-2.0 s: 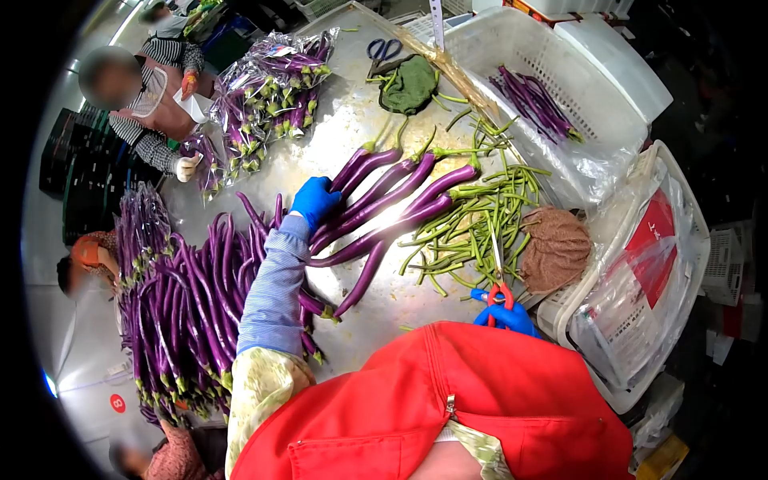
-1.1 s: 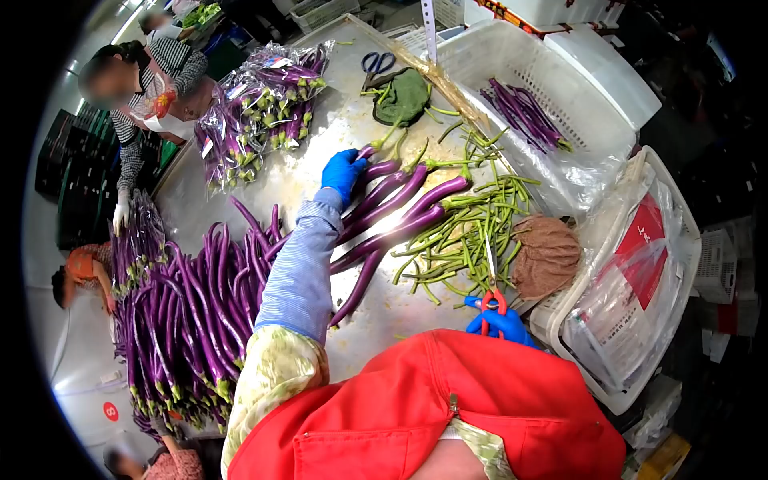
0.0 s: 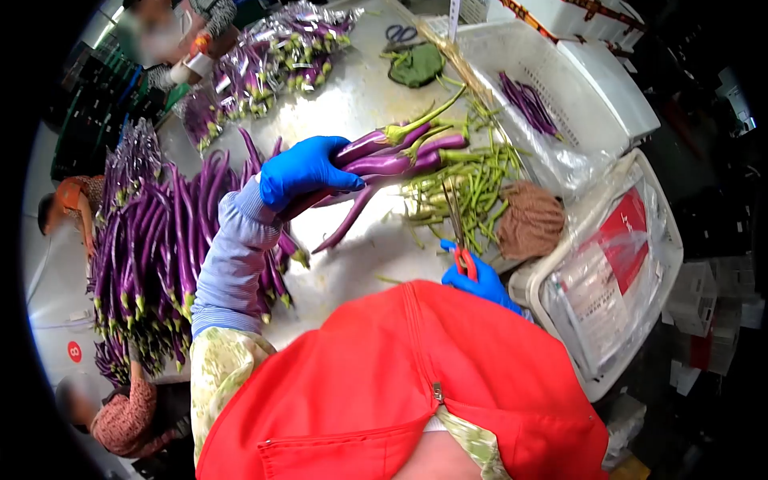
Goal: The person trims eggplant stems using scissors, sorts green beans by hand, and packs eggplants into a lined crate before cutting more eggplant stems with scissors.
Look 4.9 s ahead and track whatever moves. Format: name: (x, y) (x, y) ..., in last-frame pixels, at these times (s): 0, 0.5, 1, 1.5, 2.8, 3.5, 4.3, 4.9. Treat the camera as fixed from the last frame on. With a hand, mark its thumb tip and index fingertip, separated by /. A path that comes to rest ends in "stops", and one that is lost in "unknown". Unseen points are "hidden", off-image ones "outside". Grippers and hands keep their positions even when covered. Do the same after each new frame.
red-handled scissors: (461, 245) (457, 270) (461, 274) (460, 267) (460, 242) (478, 235) (476, 232) (456, 224)
bunch of long purple eggplants: (348, 166) (346, 231) (349, 237) (353, 234) (248, 239) hidden hidden hidden
pair of long purple eggplants: (410, 136) (410, 136) (410, 136) (410, 136) (410, 136) (376, 139) (392, 120) (388, 192)
left hand: (361, 187)/(362, 162) (370, 255)/(372, 222) (368, 259)/(370, 229) (369, 258)/(371, 229) (232, 259)/(254, 235) (387, 137)/(380, 131) (410, 122)/(401, 96) (405, 196)/(393, 146)
right hand: (450, 277)/(447, 247) (459, 298)/(448, 276) (465, 303)/(453, 284) (460, 295)/(451, 272) (446, 272)/(446, 251) (462, 260)/(456, 247) (462, 257)/(457, 237) (445, 256)/(436, 239)

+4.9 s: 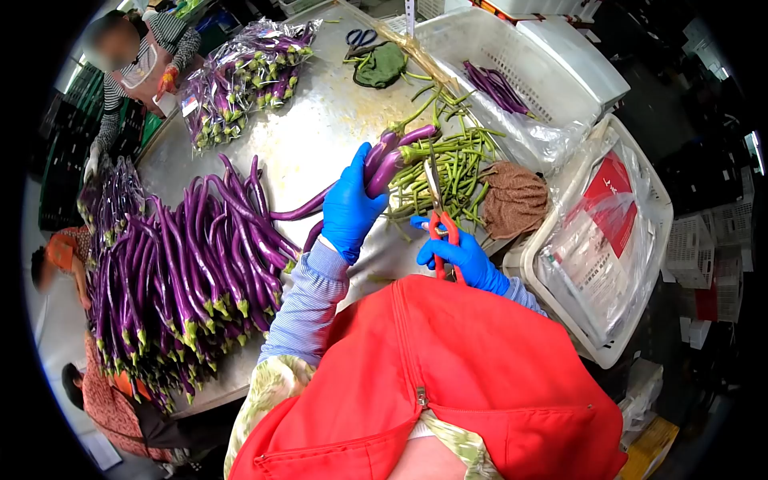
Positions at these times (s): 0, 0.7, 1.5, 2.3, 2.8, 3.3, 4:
red-handled scissors: (438, 211) (441, 218) (448, 219) (455, 220) (467, 217) (472, 213) (475, 210)
pair of long purple eggplants: (365, 186) (375, 193) (372, 215) (240, 262) hidden hidden hidden
bunch of curved purple eggplants: (324, 200) (324, 200) (324, 200) (324, 200) (373, 145) (418, 122) (431, 118)
left hand: (384, 191)/(365, 145) (393, 203)/(374, 156) (390, 227)/(389, 187) (236, 282)/(253, 259) (388, 161)/(388, 146) (415, 138)/(413, 128) (390, 158)/(396, 150)
right hand: (432, 244)/(421, 229) (435, 251)/(424, 233) (446, 249)/(437, 234) (442, 247)/(437, 232) (454, 241)/(448, 226) (459, 237)/(450, 222) (467, 242)/(460, 208)

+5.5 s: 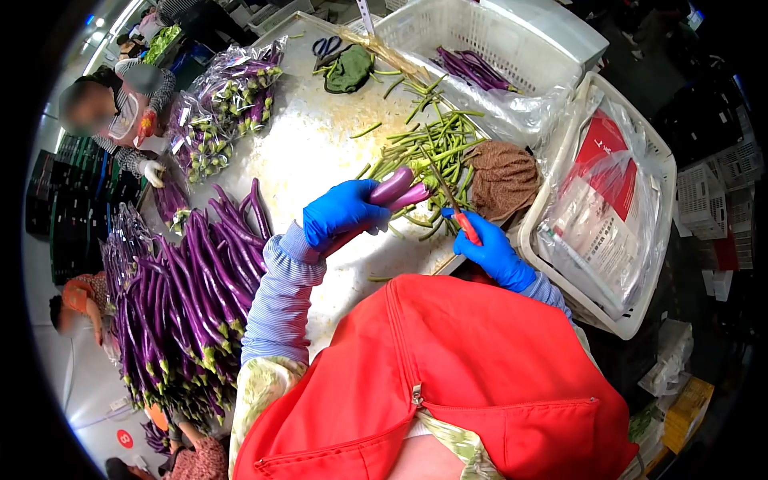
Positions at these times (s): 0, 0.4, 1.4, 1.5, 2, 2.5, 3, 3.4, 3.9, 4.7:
red-handled scissors: (457, 211) (472, 214) (356, 206) (333, 183) (284, 153) (294, 156) stops
bunch of curved purple eggplants: (366, 206) (368, 220) (246, 272) (252, 254) (251, 234) (242, 197) hidden hidden hidden hidden
large bunch of green stems: (430, 154) (430, 154) (430, 154) (430, 154) (430, 154) (430, 154) (430, 154) (430, 154) (430, 154) (421, 203)
left hand: (389, 218)/(392, 207) (393, 235)/(409, 207) (277, 261)/(260, 237) (294, 244)/(278, 221) (282, 251)/(269, 228) (338, 135)/(331, 108) (336, 68)/(327, 64) (318, 72)/(318, 74) (404, 120)/(405, 111) (428, 175)/(438, 147)
right hand: (457, 244)/(452, 219) (463, 231)/(457, 220) (355, 224)/(351, 203) (332, 198)/(330, 179) (290, 162)/(299, 143) (368, 75)/(375, 61) (372, 81)/(377, 80) (391, 104)/(385, 80) (504, 148)/(506, 122) (465, 205)/(475, 174)

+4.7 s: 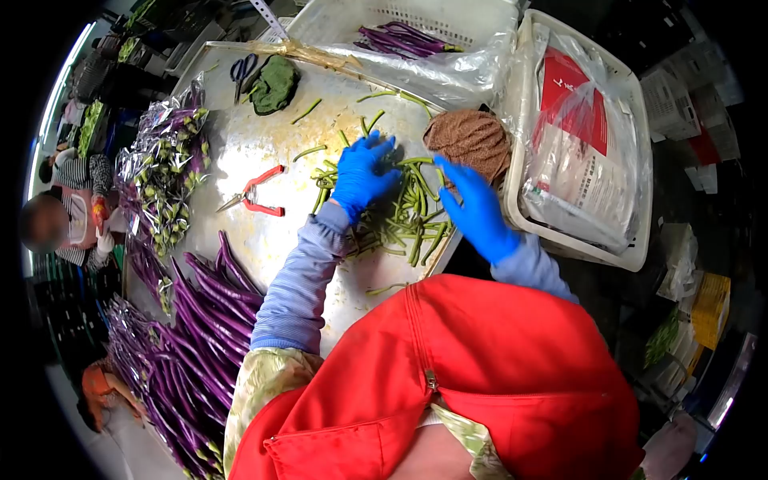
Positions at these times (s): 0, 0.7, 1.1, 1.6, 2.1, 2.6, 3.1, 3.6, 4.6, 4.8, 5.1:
large bunch of green stems: (394, 202) (380, 197) (383, 181) (335, 176) (275, 95) hidden hidden hidden hidden hidden hidden
left hand: (392, 171)/(393, 139) (367, 215)/(332, 172) (384, 169)/(362, 156) (333, 163)/(343, 150) (441, 58)/(433, 53) unknown
right hand: (442, 194)/(442, 159) (426, 251)/(419, 185) (391, 214)/(402, 144) (342, 208)/(332, 147) (363, 137)/(339, 21) unknown

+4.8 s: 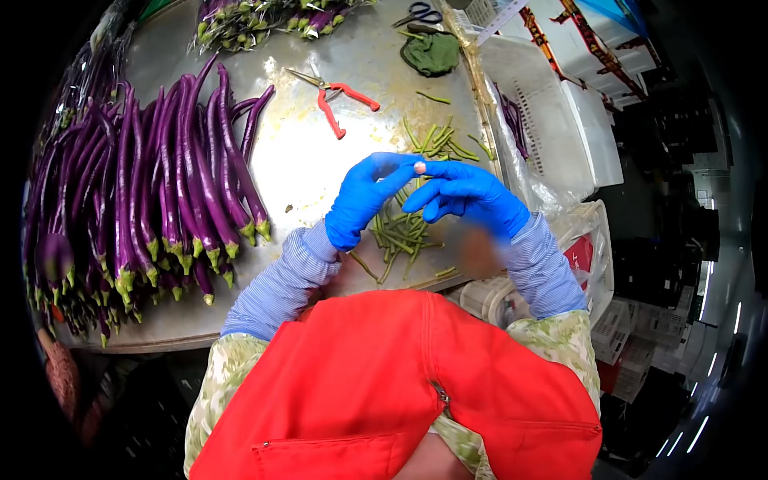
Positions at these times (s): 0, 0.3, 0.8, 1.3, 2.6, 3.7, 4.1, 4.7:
small bunch of green stems: (401, 230) (401, 230) (401, 230) (401, 230) (412, 212) (417, 225) (410, 195) (546, 218)
left hand: (405, 171)/(409, 157) (393, 161)/(407, 160) (444, 181)/(443, 179) (443, 180)/(450, 188) (400, 280)/(428, 263) (394, 248)/(425, 194) (417, 214)/(416, 167) (563, 261)/(570, 239)
right hand: (440, 184)/(412, 168) (449, 197)/(416, 171) (433, 194)/(436, 136) (435, 196)/(425, 155) (465, 270)/(465, 266) (433, 248)/(444, 186) (414, 212)/(423, 175) (560, 252)/(566, 230)

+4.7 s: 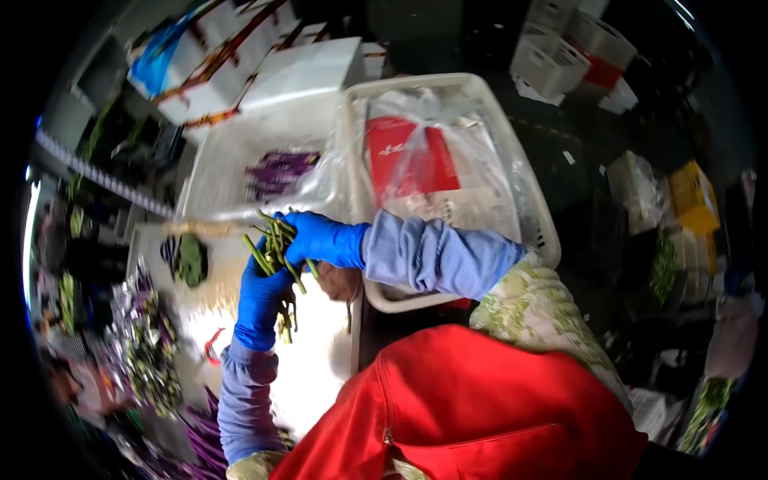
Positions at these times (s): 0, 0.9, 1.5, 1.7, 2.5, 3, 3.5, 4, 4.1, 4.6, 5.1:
small bunch of green stems: (276, 248) (477, 38) hidden hidden hidden hidden hidden hidden hidden hidden hidden
few green stem scraps: hidden hidden (287, 326) (287, 326) (285, 350) (295, 375) (281, 383) (329, 290) (358, 226) hidden hidden
left hand: (294, 261)/(285, 236) (457, 14)/(456, 6) (442, 174)/(444, 152) (386, 295)/(388, 270) (291, 351)/(297, 354) (300, 375)/(306, 372) (281, 382)/(278, 372) (341, 354)/(307, 324) (340, 350)/(322, 327) (368, 364)/(344, 348) (297, 437)/(270, 433)
right hand: (285, 263)/(274, 241) (478, 36)/(477, 35) (514, 98)/(506, 98) (497, 85)/(486, 85) (337, 313)/(329, 312) (354, 326)/(352, 315) (289, 385)/(284, 386) (327, 299)/(329, 314) (347, 225)/(345, 241) (374, 73)/(370, 68) (255, 363)/(244, 350)

